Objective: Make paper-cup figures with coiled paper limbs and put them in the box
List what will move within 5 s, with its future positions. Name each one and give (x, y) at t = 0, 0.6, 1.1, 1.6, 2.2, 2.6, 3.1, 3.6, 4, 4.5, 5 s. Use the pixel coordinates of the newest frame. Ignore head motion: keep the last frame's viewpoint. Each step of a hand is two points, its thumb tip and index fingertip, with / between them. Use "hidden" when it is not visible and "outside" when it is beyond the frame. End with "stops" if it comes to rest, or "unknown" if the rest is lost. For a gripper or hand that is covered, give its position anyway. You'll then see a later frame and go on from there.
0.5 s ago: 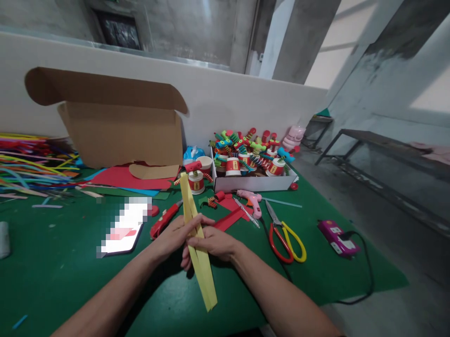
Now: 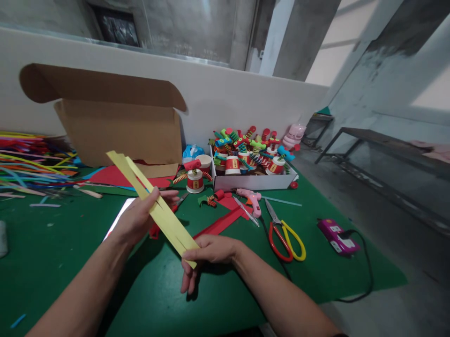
bunch of yellow paper strips: (155, 206) (198, 251) (192, 260) (194, 250) (194, 258) (207, 234) (253, 188) (218, 201) (209, 212) (201, 239) (201, 239)
left hand: (164, 185)/(176, 193) (208, 217)/(216, 227) (163, 184)/(175, 194) (199, 218)/(206, 222) (168, 188)/(178, 197) (183, 201)/(185, 206) (192, 209)/(191, 214) (208, 224)/(208, 222) (196, 236)/(187, 240) (201, 204)/(202, 204) (212, 202)/(214, 203)
right hand: (186, 254)/(187, 273) (186, 244)/(178, 261) (185, 266)/(185, 291) (186, 248)/(184, 271) (188, 266)/(188, 289) (198, 226)/(192, 245) (244, 183)/(236, 196) (209, 196)/(201, 202) (281, 183)/(280, 174) (211, 214)/(210, 218) (214, 206)/(213, 212)

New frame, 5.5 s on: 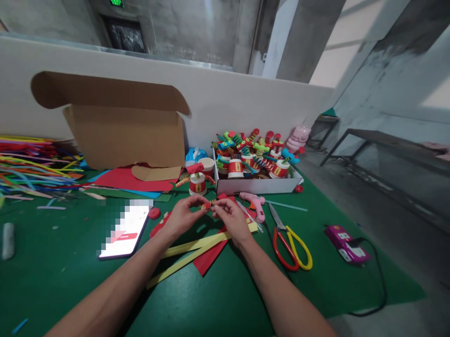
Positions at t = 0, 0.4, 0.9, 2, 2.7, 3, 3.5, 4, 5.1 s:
pink hot glue gun: (255, 202) (255, 202) (243, 196) (243, 191) (229, 189) stops
left hand: (210, 207)/(209, 206) (209, 211)/(210, 207) (209, 206)/(208, 205) (201, 197)/(198, 194) (195, 194)/(194, 191) (195, 195)/(194, 191) (198, 196)/(196, 193) stops
right hand: (214, 205)/(215, 204) (209, 210)/(212, 207) (243, 191)/(241, 193) (246, 194)/(247, 199) (231, 198)/(232, 200) stops

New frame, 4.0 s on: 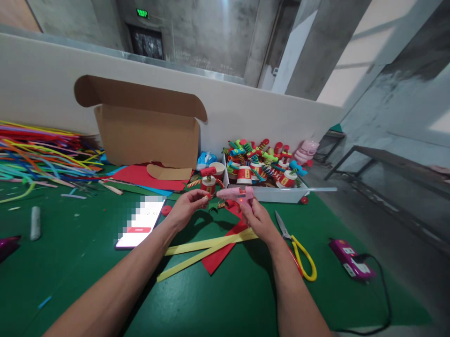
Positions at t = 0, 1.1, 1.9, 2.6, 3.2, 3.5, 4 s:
pink hot glue gun: (239, 195) (239, 195) (240, 194) (239, 194) (246, 195) (268, 196) (268, 204)
right hand: (241, 204)/(241, 209) (241, 203)/(241, 208) (242, 201)/(239, 202) (240, 202)/(240, 207) (241, 206)/(241, 200) (262, 203)/(265, 206) (269, 206)/(268, 214)

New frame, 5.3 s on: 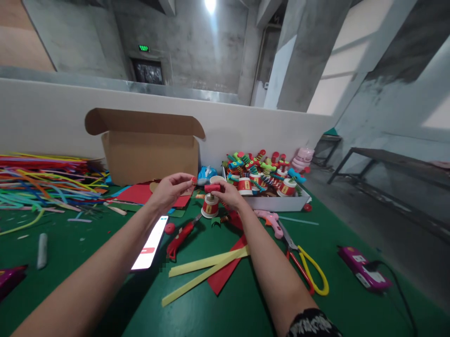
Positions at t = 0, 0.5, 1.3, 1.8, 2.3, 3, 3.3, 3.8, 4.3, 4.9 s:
small red paper piece: (194, 181) (209, 180) (211, 187) (212, 187) (213, 186) (213, 187) (214, 187) (214, 187) (214, 188) hidden
left hand: (196, 182)/(194, 179) (209, 183)/(210, 183) (211, 185)/(212, 185) (213, 184)/(214, 185) (214, 185)/(214, 186) (214, 186)/(215, 187) stops

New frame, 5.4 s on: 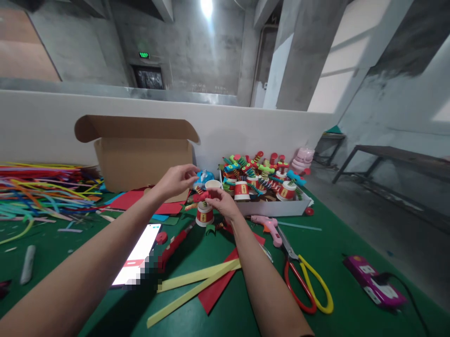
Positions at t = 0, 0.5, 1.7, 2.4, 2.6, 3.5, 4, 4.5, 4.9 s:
left hand: (199, 177)/(200, 175) (201, 191)/(201, 187) (209, 193)/(214, 195) (203, 189)/(212, 182) (187, 186)/(195, 178) (194, 190)/(195, 189) (205, 198)/(203, 193) (207, 200)/(205, 191) (208, 201)/(205, 191)
right hand: (204, 200)/(205, 190) (206, 193)/(206, 189) (206, 197)/(208, 193) (207, 197)/(208, 191) (208, 198)/(208, 189) (214, 188)/(213, 194) (208, 191)/(206, 198) (210, 194)/(208, 198) (210, 195)/(210, 200)

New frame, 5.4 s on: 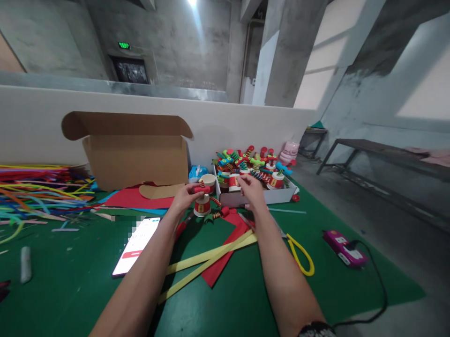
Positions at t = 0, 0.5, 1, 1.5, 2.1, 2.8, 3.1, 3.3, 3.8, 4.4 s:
pink hot glue gun: (261, 212) (260, 213) (258, 208) (239, 191) (228, 182) stops
right hand: (237, 177)/(236, 179) (262, 210)/(264, 212) (264, 216)/(264, 214) (239, 190)/(238, 190) (226, 189)/(226, 188) (225, 189)/(225, 189) (224, 190)/(226, 191) stops

